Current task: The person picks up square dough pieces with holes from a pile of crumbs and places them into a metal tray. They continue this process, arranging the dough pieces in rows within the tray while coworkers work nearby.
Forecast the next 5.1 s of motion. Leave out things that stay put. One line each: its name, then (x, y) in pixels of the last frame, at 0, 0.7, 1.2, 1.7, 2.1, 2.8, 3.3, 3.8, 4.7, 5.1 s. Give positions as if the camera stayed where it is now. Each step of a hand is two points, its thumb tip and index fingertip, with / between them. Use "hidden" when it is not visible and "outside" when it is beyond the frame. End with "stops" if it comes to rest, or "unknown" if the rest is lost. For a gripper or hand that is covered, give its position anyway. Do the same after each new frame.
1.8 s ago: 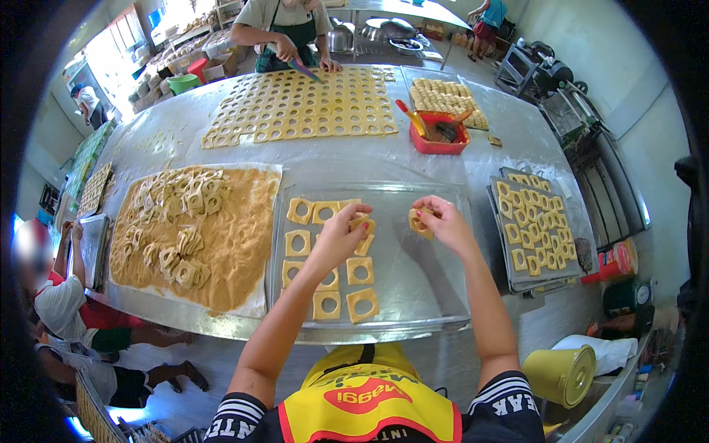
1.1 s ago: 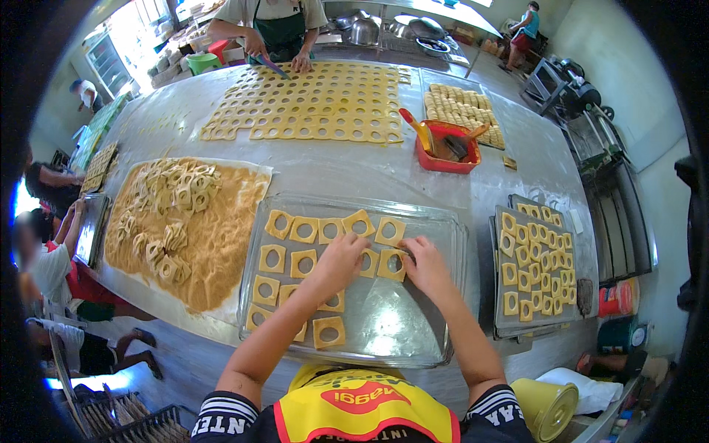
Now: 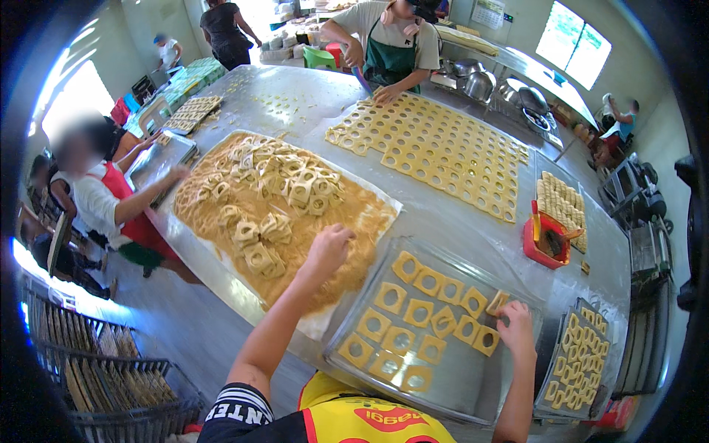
bunch of square dough pieces: (319, 202) (315, 183) (314, 194) (327, 227) (323, 227) (326, 233) (341, 235) (339, 227) (324, 239) (327, 241)
small stack of square dough pieces: hidden hidden (308, 219) (310, 251) (315, 252) (308, 252) (305, 256) (300, 246) (307, 254) (310, 262)
left hand: (346, 246)/(352, 238) (322, 212)/(325, 202) (309, 215)/(313, 215) (300, 259)/(301, 247) (313, 259)/(313, 248) (321, 234)/(322, 235) (335, 279)/(334, 268) (303, 250)/(298, 234) (305, 266)/(311, 241) (307, 257)/(299, 235)
right hand: (502, 318)/(503, 313) (333, 182)/(342, 177) (323, 188)/(327, 176) (342, 220)/(340, 215) (331, 251)/(328, 245) (346, 228)/(346, 220) (354, 239)/(354, 228) (350, 229)/(350, 219) (344, 257)/(340, 247) (342, 244)/(341, 235)

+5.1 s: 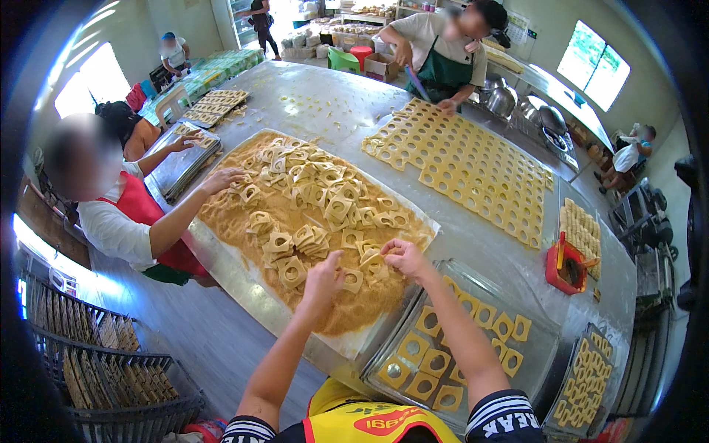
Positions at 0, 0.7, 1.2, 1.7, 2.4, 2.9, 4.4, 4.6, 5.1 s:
bunch of square dough pieces: (373, 260) (375, 257) (375, 242) (371, 265) (371, 265) (376, 253) (400, 225) (416, 221) (396, 250)
small stack of square dough pieces: (349, 278) (337, 244) (361, 241) (349, 279) (337, 251) (357, 246) (371, 198) (389, 202) (362, 243)
left hand: (346, 273)/(340, 249) (334, 241)/(338, 228) (355, 249)/(372, 230) (340, 263)/(340, 238) (343, 256)/(341, 240) (354, 255)/(360, 230) (375, 189)/(376, 176) (381, 206)/(397, 188) (360, 253)/(373, 227)
right hand: (383, 262)/(382, 253) (389, 254)/(391, 245) (382, 246)/(384, 237) (379, 252)/(380, 245) (374, 272)/(372, 261) (380, 258)/(376, 245) (401, 222)/(404, 212) (412, 220)/(415, 212) (392, 261)/(393, 243)

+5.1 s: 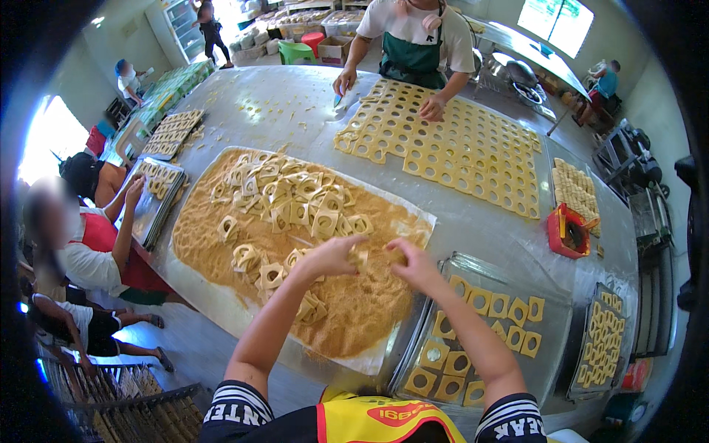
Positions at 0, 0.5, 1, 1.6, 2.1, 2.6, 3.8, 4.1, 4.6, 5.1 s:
bunch of square dough pieces: (394, 255) (394, 261) (288, 222) (214, 215) (361, 223) (350, 214) (360, 280) (386, 274) (382, 256) (347, 283)
small stack of square dough pieces: (358, 256) (346, 272) (240, 246) (203, 226) (321, 227) (329, 214) (333, 290) (338, 295) (362, 283) (305, 267)
left hand: (358, 268)/(366, 236) (360, 298)/(365, 267) (244, 251)/(235, 229) (203, 233)/(194, 207) (321, 246)/(323, 224) (339, 236)/(336, 208) (349, 306)/(342, 293) (347, 318)/(341, 303) (360, 298)/(362, 275) (320, 269)/(309, 254)
right hand: (393, 267)/(390, 249) (392, 268)/(389, 250) (287, 234)/(279, 219) (206, 237)/(211, 230) (363, 229)/(357, 223) (359, 224)/(349, 205) (375, 286)/(367, 277) (396, 280)/(389, 263) (386, 266)/(386, 261) (353, 292)/(341, 281)

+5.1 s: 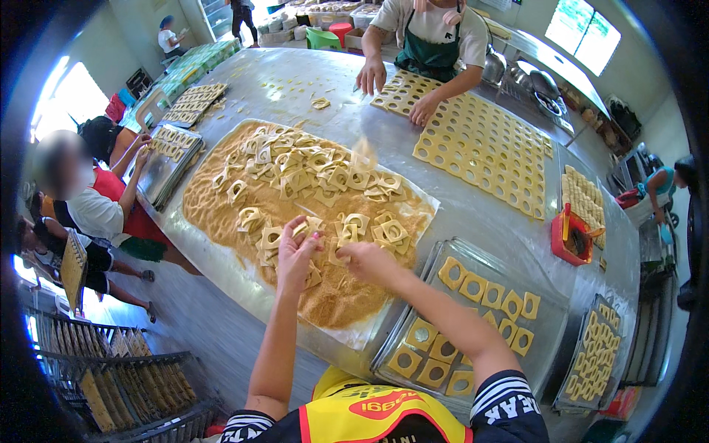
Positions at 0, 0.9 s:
bunch of square dough pieces: (343, 255) (381, 242)
small stack of square dough pieces: (304, 231) (327, 238)
left hand: (318, 235)/(309, 220) (330, 246)/(328, 228)
right hand: (349, 265)/(337, 252) (376, 248)/(374, 231)

